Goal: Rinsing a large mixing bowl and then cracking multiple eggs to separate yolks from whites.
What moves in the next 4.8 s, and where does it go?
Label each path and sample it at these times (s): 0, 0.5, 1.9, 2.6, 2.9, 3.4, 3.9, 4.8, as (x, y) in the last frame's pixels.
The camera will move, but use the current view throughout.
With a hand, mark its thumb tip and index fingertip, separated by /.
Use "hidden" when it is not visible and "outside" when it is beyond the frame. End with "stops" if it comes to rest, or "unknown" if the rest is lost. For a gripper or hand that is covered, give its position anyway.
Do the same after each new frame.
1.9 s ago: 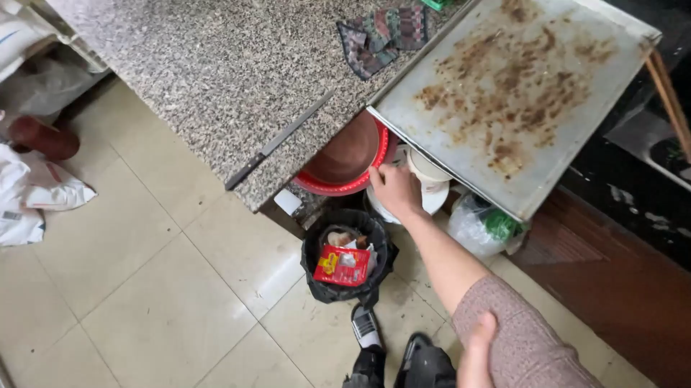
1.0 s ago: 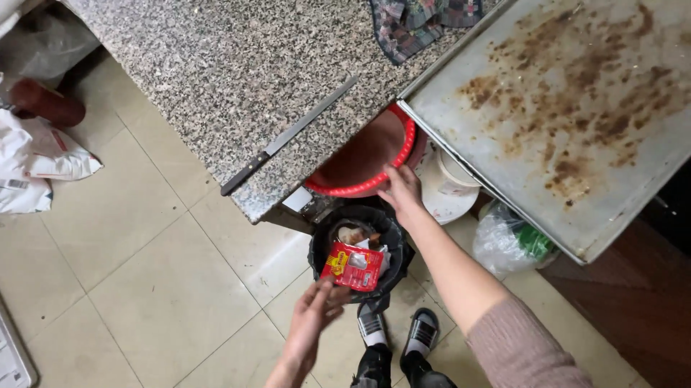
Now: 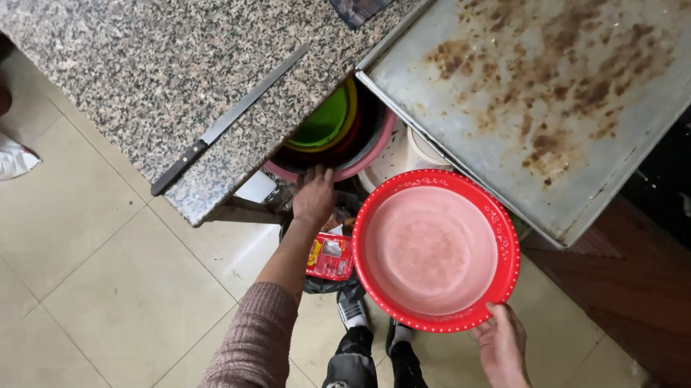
large stainless steel mixing bowl: (340, 145) (340, 145) (340, 145) (340, 145) (340, 145) (323, 145) (327, 153) outside
red plastic basin with pale pink inside: (435, 250) (443, 263) (435, 252) (430, 293) (451, 275) (447, 282) (443, 276) (415, 266)
stack of green, yellow and red colanders: (322, 119) (322, 119) (333, 138) (440, 273) (443, 269) (440, 277) (437, 268) (402, 252)
large pink plastic basin: (335, 149) (328, 164) hidden (321, 160) stops
left hand: (330, 192)/(329, 173) (314, 209)/(319, 196) (289, 184)/(291, 177) (378, 290)/(366, 278) (331, 239)/(331, 230) (344, 202)/(338, 172) (339, 182)/(339, 174) outside
right hand: (487, 304)/(491, 305) (492, 312)/(497, 314) (486, 291)/(487, 288) (475, 316)/(478, 304) (493, 320)/(491, 311) (493, 330)/(491, 316) (487, 322)/(485, 313) (465, 290)/(464, 282)

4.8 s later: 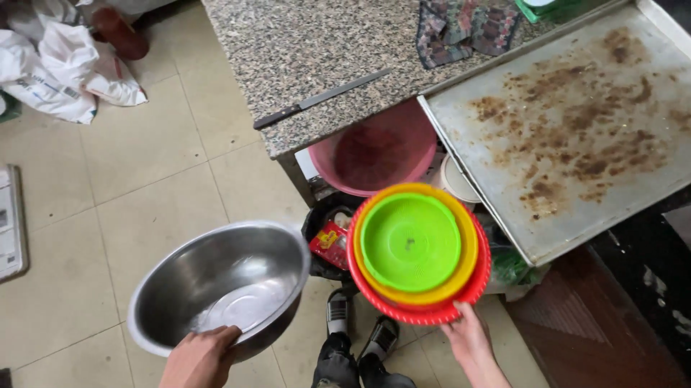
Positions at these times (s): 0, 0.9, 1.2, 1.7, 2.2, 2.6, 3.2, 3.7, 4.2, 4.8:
large stainless steel mixing bowl: (221, 289) (209, 270) (232, 263) (266, 253) (368, 298) outside outside hidden hidden hidden
red plastic basin with pale pink inside: (419, 259) (363, 147) (367, 141) (367, 141) (367, 141) (367, 141) hidden hidden hidden hidden
stack of green, yellow and red colanders: (412, 244) (362, 134) (366, 131) (366, 131) (366, 131) (366, 131) hidden hidden hidden hidden
left hand: (233, 347)/(225, 353) (226, 335)/(224, 332) (234, 331)/(236, 327) (256, 327)/(263, 325) (317, 374)/(318, 368) (369, 382)/(377, 342) outside unknown
right hand: (452, 303)/(455, 297) (385, 171)/(389, 175) (379, 184)/(379, 182) (380, 187)/(382, 185) (425, 316)/(414, 323) outside outside outside outside unknown

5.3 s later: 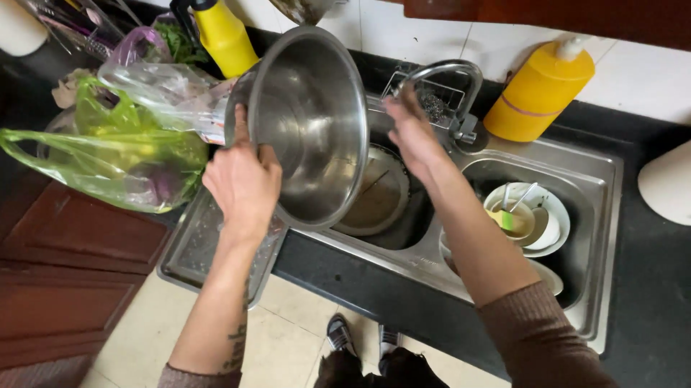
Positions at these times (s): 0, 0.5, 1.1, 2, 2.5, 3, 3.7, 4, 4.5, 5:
large stainless steel mixing bowl: (299, 129) (332, 141) (341, 146) (347, 157) (346, 155) (345, 167) (343, 169) (342, 180) (356, 180) (356, 181)
left hand: (260, 151)/(239, 108) (286, 148)/(272, 148) (295, 141)/(283, 150) (304, 143)/(284, 140) (309, 166)/(288, 154) (310, 156)/(298, 159) (308, 164)/(296, 164) (292, 159)/(287, 160) (291, 154)/(287, 146) (287, 155)/(289, 158)
right hand: (385, 95)/(409, 83) (483, 128)/(482, 133) (474, 133)/(476, 129) (391, 193)/(384, 202) (383, 203)/(375, 210) (395, 195)/(387, 204) (394, 201)/(386, 211) (402, 212)/(397, 213) (420, 190)/(415, 198) (425, 184)/(430, 186)

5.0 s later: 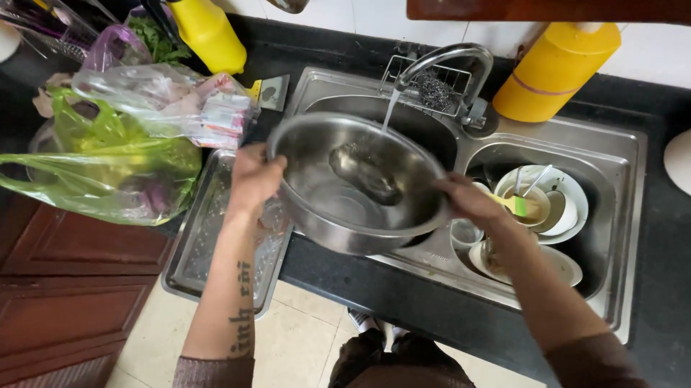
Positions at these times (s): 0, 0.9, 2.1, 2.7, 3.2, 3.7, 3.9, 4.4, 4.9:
large stainless steel mixing bowl: (358, 181) (399, 177) (346, 173) (327, 155) (337, 157) (339, 150) (337, 150) (331, 147) (325, 141)
left hand: (283, 160)/(286, 162) (326, 191)/(318, 197) (281, 181)/(276, 179) (291, 135)/(289, 143) (356, 118)/(341, 132) (384, 112)/(366, 126) (384, 115)/(365, 125) (383, 111)/(364, 121) (377, 112)/(360, 121)
right hand: (431, 179)/(437, 179) (480, 186)/(488, 183) (474, 120)/(473, 122) (377, 221)/(370, 230) (359, 240)/(353, 244) (325, 242)/(330, 246) (320, 243)/(326, 246) (314, 237)/(317, 242) (306, 235)/(310, 238)

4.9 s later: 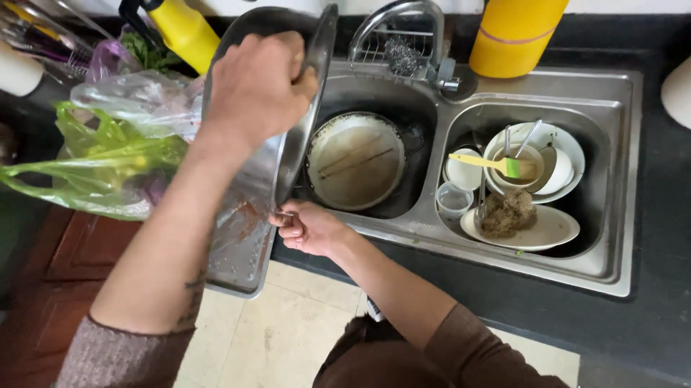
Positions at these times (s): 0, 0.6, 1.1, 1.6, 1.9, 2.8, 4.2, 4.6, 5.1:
large stainless steel mixing bowl: (274, 113) (265, 95) (264, 84) (270, 88) (269, 84) (250, 66) (261, 68) stops
left hand: (305, 73)/(289, 83) (241, 74)/(245, 60) (227, 76)/(240, 66) (227, 81)/(239, 66) (226, 72)/(235, 62) (207, 86)/(226, 80) (229, 77)/(245, 66) stops
right hand: (281, 211)/(284, 213) (435, 124)/(428, 136) (455, 81)/(451, 80) (451, 80)/(450, 78) (454, 80)/(455, 83) (438, 128)/(442, 107) (272, 190)/(261, 190) (265, 191)/(260, 187) (259, 190)/(244, 189)

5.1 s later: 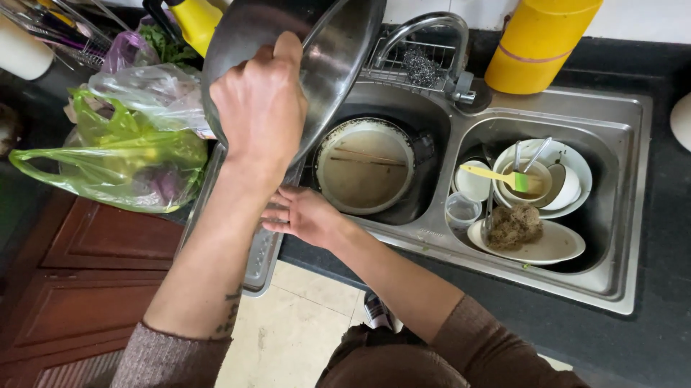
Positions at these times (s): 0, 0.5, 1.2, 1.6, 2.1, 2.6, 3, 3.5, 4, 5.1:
large stainless steel mixing bowl: (294, 70) (292, 71) (293, 93) (288, 88) (290, 98) (260, 148) (321, 197) (482, 334) outside outside
left hand: (263, 75)/(282, 68) (264, 80)/(282, 75) (278, 112)/(286, 119) (288, 119)/(296, 122) (294, 133)/(300, 136) (194, 178)/(189, 170) (257, 233)/(245, 222) (386, 327)/(385, 306) outside outside
right hand: (276, 189)/(261, 187) (277, 195)/(260, 186) (291, 198)/(292, 206) (284, 203)/(289, 212) (292, 212)/(292, 219) (371, 201)/(369, 203) (463, 197)/(439, 220) outside outside outside

